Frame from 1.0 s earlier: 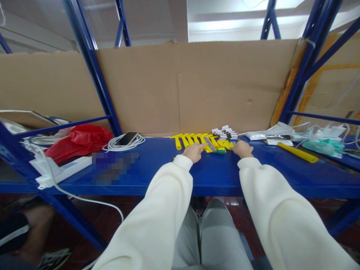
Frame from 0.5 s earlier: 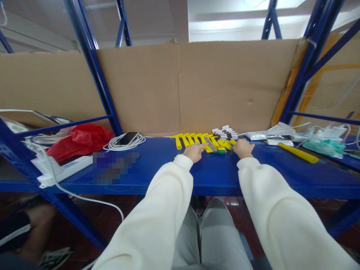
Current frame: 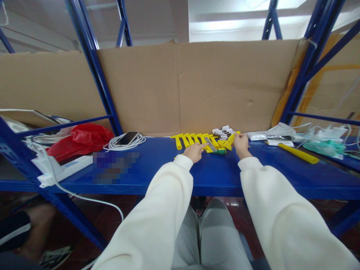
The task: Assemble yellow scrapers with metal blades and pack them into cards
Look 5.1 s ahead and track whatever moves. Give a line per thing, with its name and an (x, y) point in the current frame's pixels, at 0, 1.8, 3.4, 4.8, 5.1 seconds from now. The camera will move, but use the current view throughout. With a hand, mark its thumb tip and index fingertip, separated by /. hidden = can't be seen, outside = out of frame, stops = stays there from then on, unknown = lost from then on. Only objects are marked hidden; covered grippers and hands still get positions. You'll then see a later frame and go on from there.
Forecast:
left hand: (202, 150)/(207, 144) (201, 150)/(203, 138) (202, 150)/(206, 143) (202, 152)/(208, 147) (202, 152)/(208, 147)

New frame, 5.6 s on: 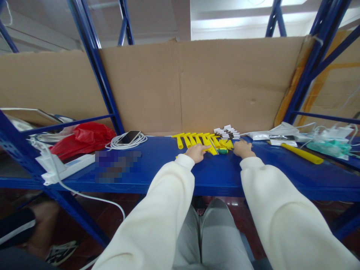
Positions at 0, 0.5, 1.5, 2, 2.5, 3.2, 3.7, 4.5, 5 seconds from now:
small metal screw: hidden hidden (213, 142) (213, 144) (213, 144) (231, 172) (231, 172) (229, 172) (212, 142)
right hand: (236, 147)/(234, 146) (236, 147)/(233, 145) (213, 140)/(213, 142) (213, 142)/(212, 145) (212, 142)/(211, 145) (215, 142)/(216, 143) (229, 174)/(232, 171) (225, 173)/(229, 172) (211, 142)/(213, 143)

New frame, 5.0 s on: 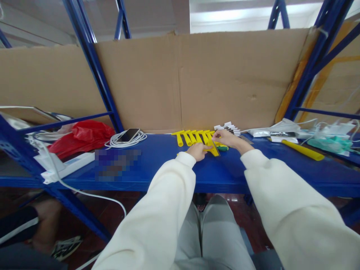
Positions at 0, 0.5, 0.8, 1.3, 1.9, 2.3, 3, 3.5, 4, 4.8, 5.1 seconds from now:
yellow scraper with metal blade: (210, 150) (210, 150) (210, 150) (210, 149) (210, 148) (210, 146) (206, 145) stops
yellow plastic clamp plate: (214, 149) (214, 150) (214, 150) (215, 149) (215, 148) (215, 146) (210, 142) stops
left hand: (205, 152)/(211, 147) (205, 151)/(211, 147) (205, 151)/(211, 147) (206, 150)/(212, 146) (205, 150)/(212, 146) (206, 148)/(211, 144) (203, 146)/(207, 137) (202, 143)/(204, 135) (202, 145)/(205, 137) stops
right hand: (211, 139)/(213, 140) (211, 140)/(210, 142) (211, 141)/(210, 143) (211, 140)/(210, 141) (212, 139)/(212, 141) (214, 135)/(215, 133) (207, 142)/(210, 142) (229, 134)/(226, 136) (243, 144)/(242, 142) stops

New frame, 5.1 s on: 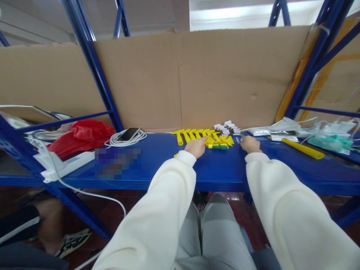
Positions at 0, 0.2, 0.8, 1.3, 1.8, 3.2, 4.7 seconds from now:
yellow scraper with metal blade: (205, 142) (206, 142) (206, 142) (206, 142) (197, 143) (198, 147) (198, 149)
yellow plastic clamp plate: (209, 139) (210, 139) (210, 139) (209, 139) (200, 128) (203, 134) (203, 134)
small metal screw: hidden hidden hidden hidden (225, 133) (209, 136) (210, 137)
left hand: (203, 144)/(206, 136) (203, 144)/(206, 136) (203, 145)/(206, 137) (202, 144)/(206, 136) (203, 135)/(205, 134) (206, 141)/(205, 140) (207, 141)/(206, 139)
right hand: (243, 142)/(242, 140) (243, 142)/(242, 140) (239, 145)/(238, 143) (236, 146)/(236, 141) (224, 132)/(222, 129) (207, 137)/(210, 133) (207, 136)/(210, 132)

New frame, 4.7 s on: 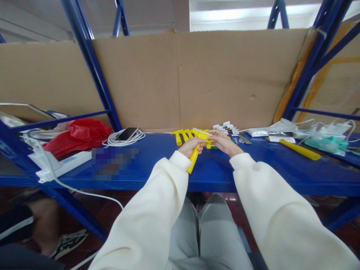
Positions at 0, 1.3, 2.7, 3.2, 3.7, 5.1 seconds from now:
yellow plastic clamp plate: (201, 134) (192, 135) stops
green and yellow screwdriver: (215, 148) (216, 147) (222, 131) stops
left hand: (206, 142)/(204, 140) (199, 141)/(196, 139) stops
right hand: (205, 137)/(209, 133) (214, 151)/(217, 147) (220, 123)/(224, 129) (219, 125)/(223, 129) (222, 122)/(224, 129) (222, 122)/(225, 129)

